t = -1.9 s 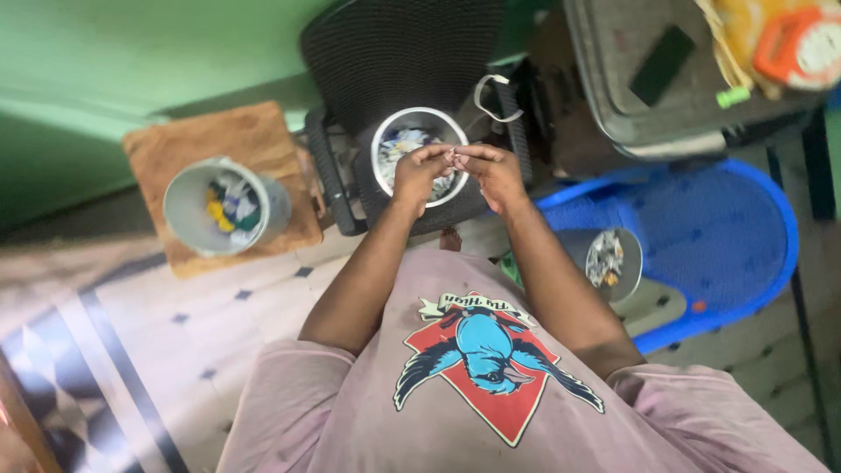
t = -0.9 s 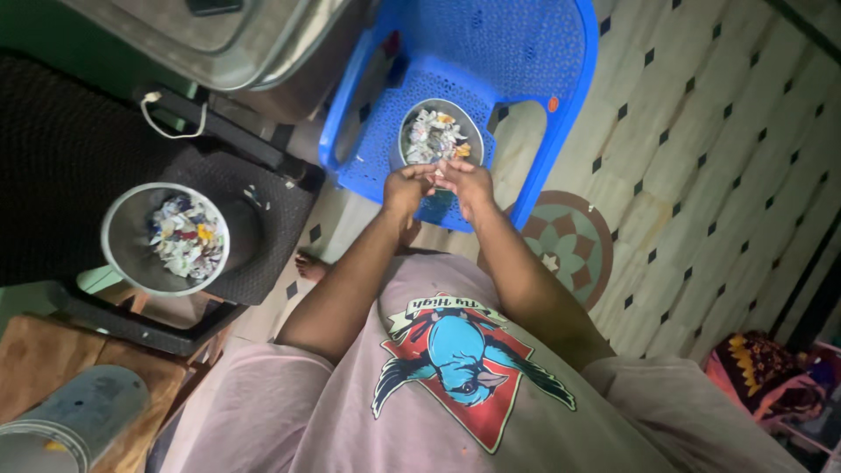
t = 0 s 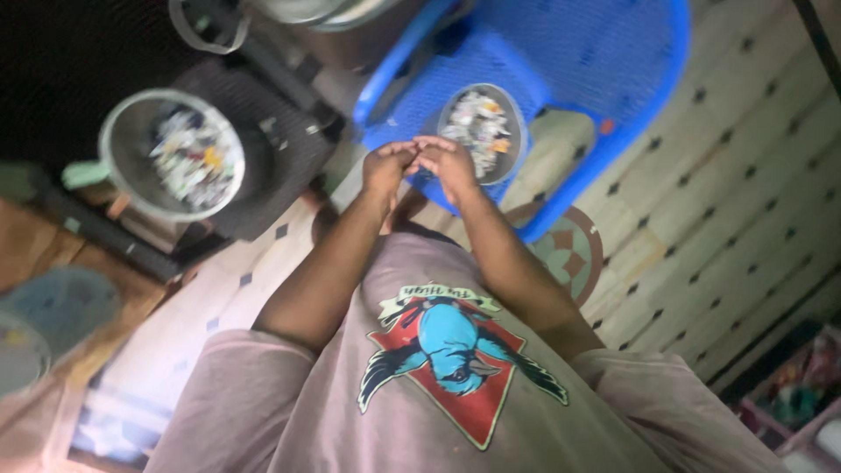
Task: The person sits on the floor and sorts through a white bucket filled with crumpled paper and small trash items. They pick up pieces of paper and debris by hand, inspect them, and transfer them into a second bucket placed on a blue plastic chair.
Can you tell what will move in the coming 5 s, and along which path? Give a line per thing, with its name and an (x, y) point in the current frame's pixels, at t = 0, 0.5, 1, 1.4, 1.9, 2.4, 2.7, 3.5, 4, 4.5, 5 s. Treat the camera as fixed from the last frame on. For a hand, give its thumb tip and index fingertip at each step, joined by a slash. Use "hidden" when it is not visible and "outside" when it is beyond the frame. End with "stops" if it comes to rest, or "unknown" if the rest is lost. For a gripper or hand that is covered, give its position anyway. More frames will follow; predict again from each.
green and white paper scrap: hidden hidden hidden (269, 176) (293, 172) (447, 143) (519, 160) hidden hidden hidden hidden
left hand: (411, 151)/(415, 147) (261, 177)/(263, 171) (252, 198)/(258, 192) (236, 190)/(238, 179) (271, 181)/(281, 164) (446, 155)/(445, 146) (512, 162)/(515, 151) (442, 145)/(446, 140) (315, 185)/(320, 180) (292, 196)/(299, 190) (304, 201)/(306, 193)
right hand: (425, 148)/(418, 142) (294, 167)/(285, 163) (322, 161)/(331, 154) (264, 176)/(266, 171) (313, 170)/(300, 162) (464, 149)/(453, 144) (528, 159)/(525, 150) (534, 154)/(531, 143) (324, 179)/(313, 173) (330, 156)/(317, 146) (335, 156)/(330, 152)

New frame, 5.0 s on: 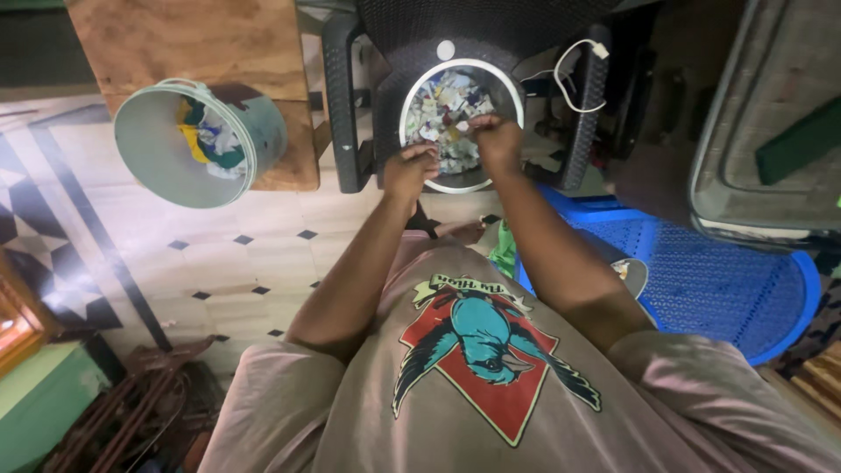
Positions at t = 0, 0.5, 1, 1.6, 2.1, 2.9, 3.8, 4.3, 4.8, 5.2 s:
pinkish white paper scrap: (464, 126) (480, 129) (558, 138) (640, 219) hidden hidden hidden hidden hidden hidden
yellow and grey-white scraps: hidden hidden hidden hidden hidden hidden (486, 110) (483, 127) (491, 116) (482, 121)
left hand: (431, 154)/(436, 148) (470, 137)/(473, 115) (558, 125)/(557, 123) (633, 213)/(633, 209) (600, 190)/(601, 180) (436, 141)/(441, 136) (447, 154)/(451, 146) (488, 158)/(469, 117) (447, 108)/(445, 98) (455, 130)/(461, 110)
right hand: (474, 132)/(471, 126) (494, 135)/(488, 123) (564, 146)/(573, 124) (651, 226)/(651, 217) (619, 201)/(623, 191) (471, 133)/(467, 120) (490, 122)/(491, 104) (503, 122)/(497, 117) (513, 118)/(516, 103) (515, 108)/(512, 96)

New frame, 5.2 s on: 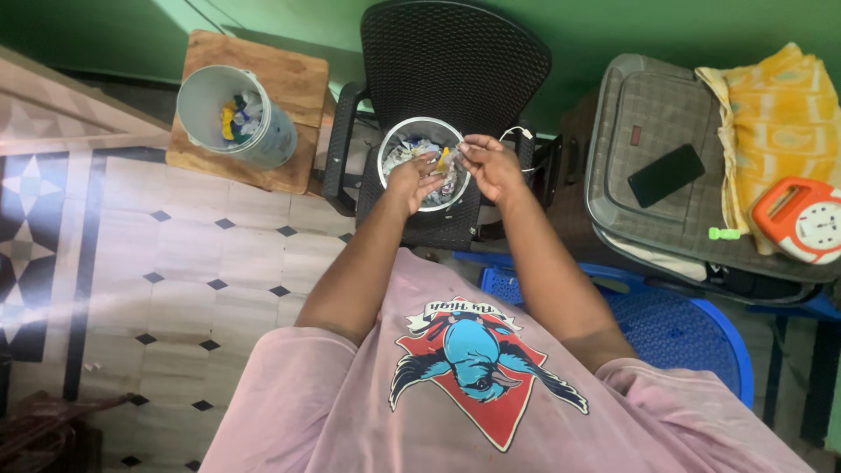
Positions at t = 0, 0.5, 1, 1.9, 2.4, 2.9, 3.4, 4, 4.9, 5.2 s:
yellow and grey-white scraps: (445, 158) (412, 171) (332, 142) hidden hidden hidden hidden hidden hidden hidden
crumpled printed paper wad: hidden hidden hidden hidden hidden (447, 148) (441, 178) (490, 226) (561, 313) (552, 328)
left hand: (425, 162)/(432, 153) (406, 167)/(405, 161) (325, 167)/(327, 158) (405, 152)/(409, 153) (404, 164)/(407, 167) (410, 158)/(414, 156) (448, 188)/(448, 162) (487, 223)/(491, 221) (568, 316)/(569, 313) (551, 324)/(556, 325)
right hand: (469, 146)/(467, 140) (412, 169)/(410, 162) (337, 134)/(336, 126) (466, 176)/(471, 167) (456, 145)/(450, 141) (458, 149)/(453, 140) (455, 176)/(448, 171) (498, 229)/(498, 222) (565, 316)/(558, 308) (556, 334)/(555, 325)

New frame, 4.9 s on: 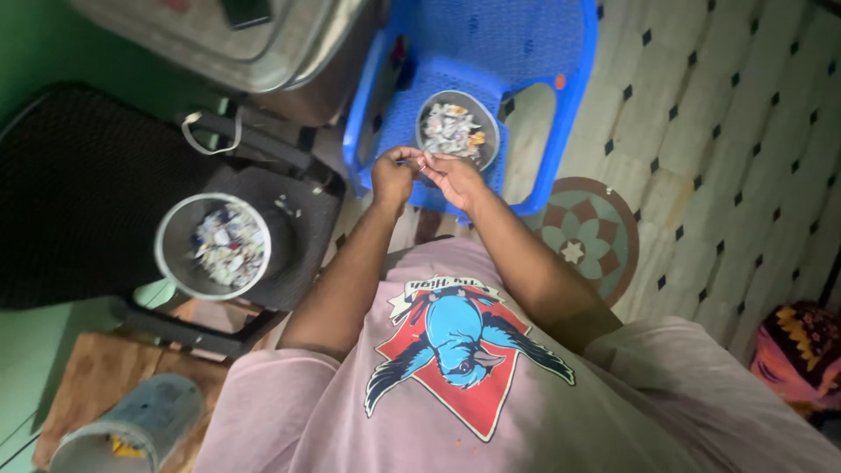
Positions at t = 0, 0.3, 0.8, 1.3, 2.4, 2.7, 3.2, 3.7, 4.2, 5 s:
crumpled printed paper wad: (422, 162) (444, 168) hidden hidden hidden hidden hidden hidden hidden hidden
crumpled grey-white paper scrap: hidden hidden hidden hidden (225, 228) (182, 253) (220, 229) (398, 154) hidden hidden
left hand: (423, 161)/(421, 156) (437, 169)/(442, 164) (370, 189)/(370, 184) (234, 258)/(235, 246) (212, 275)/(218, 265) (183, 276)/(168, 262) (210, 239)/(214, 226) (391, 155)/(394, 148) (317, 184)/(319, 176) (205, 258)/(206, 253)
right hand: (431, 155)/(421, 155) (453, 166)/(447, 159) (412, 172)/(403, 173) (230, 240)/(230, 245) (231, 229)/(223, 223) (194, 243)/(190, 236) (229, 223)/(225, 220) (406, 154)/(403, 147) (386, 170)/(381, 157) (227, 205)/(225, 199)

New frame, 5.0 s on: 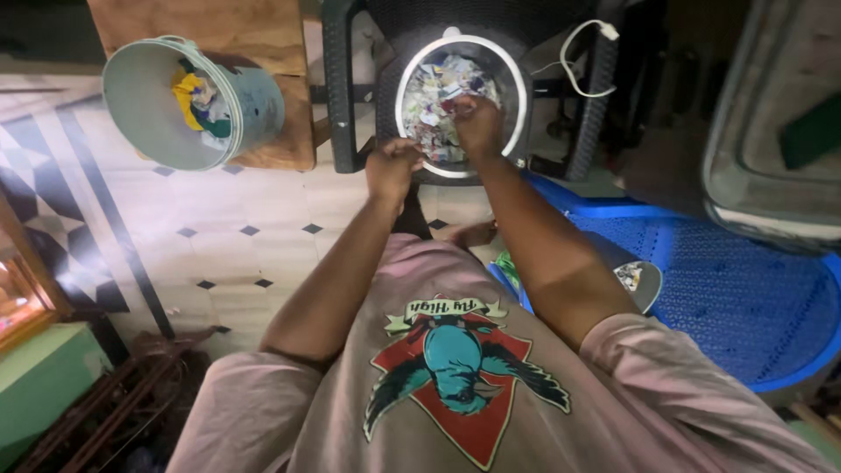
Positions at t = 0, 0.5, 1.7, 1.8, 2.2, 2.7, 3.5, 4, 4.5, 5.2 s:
small printed white paper scrap: hidden hidden (606, 224) (633, 232) (653, 228) hidden hidden hidden hidden hidden
left hand: (415, 148)/(418, 143) (425, 143)/(428, 141) (595, 214)/(606, 205) (621, 225)/(631, 222) (651, 226)/(649, 221) (574, 187)/(573, 183) (398, 158)/(400, 154) (425, 160)/(428, 157) (421, 161)/(426, 157) (432, 148)/(430, 136)
right hand: (453, 108)/(456, 99) (440, 95)/(436, 83) (619, 230)/(616, 215) (644, 245)/(641, 228) (656, 233)/(656, 226) (630, 222)/(630, 212) (463, 134)/(460, 127) (462, 131)/(463, 122) (482, 152)/(479, 137) (460, 157)/(463, 146)

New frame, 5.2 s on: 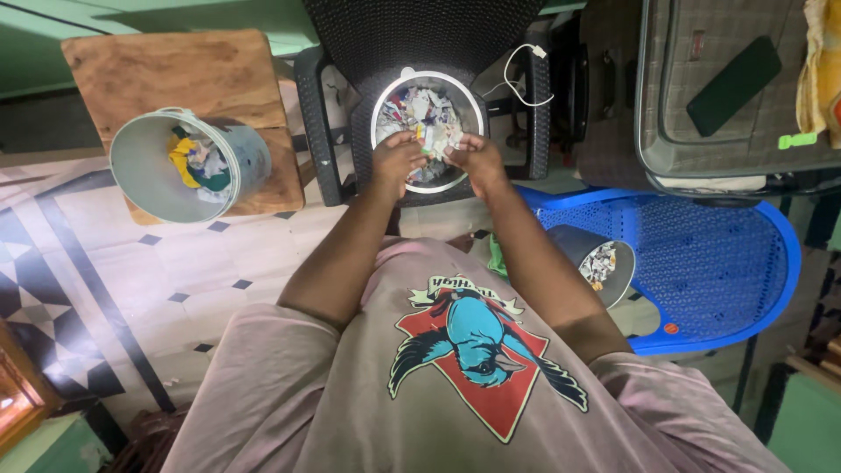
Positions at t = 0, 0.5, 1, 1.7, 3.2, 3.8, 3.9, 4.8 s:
white paper scrap with orange and green print: (435, 139) (433, 142) (439, 138) (472, 149) hidden hidden hidden hidden
left hand: (421, 141)/(419, 134) (410, 144)/(410, 137) (415, 140)/(417, 132) (456, 145)/(457, 138) (569, 220)/(573, 218) (463, 166)/(470, 164) (439, 160)/(452, 158) (442, 159)/(448, 155)
right hand: (447, 150)/(449, 141) (462, 149)/(456, 138) (456, 140)/(457, 136) (464, 153)/(468, 146) (598, 257)/(597, 246) (492, 178)/(484, 178) (478, 167)/(471, 166) (476, 122)/(474, 116)

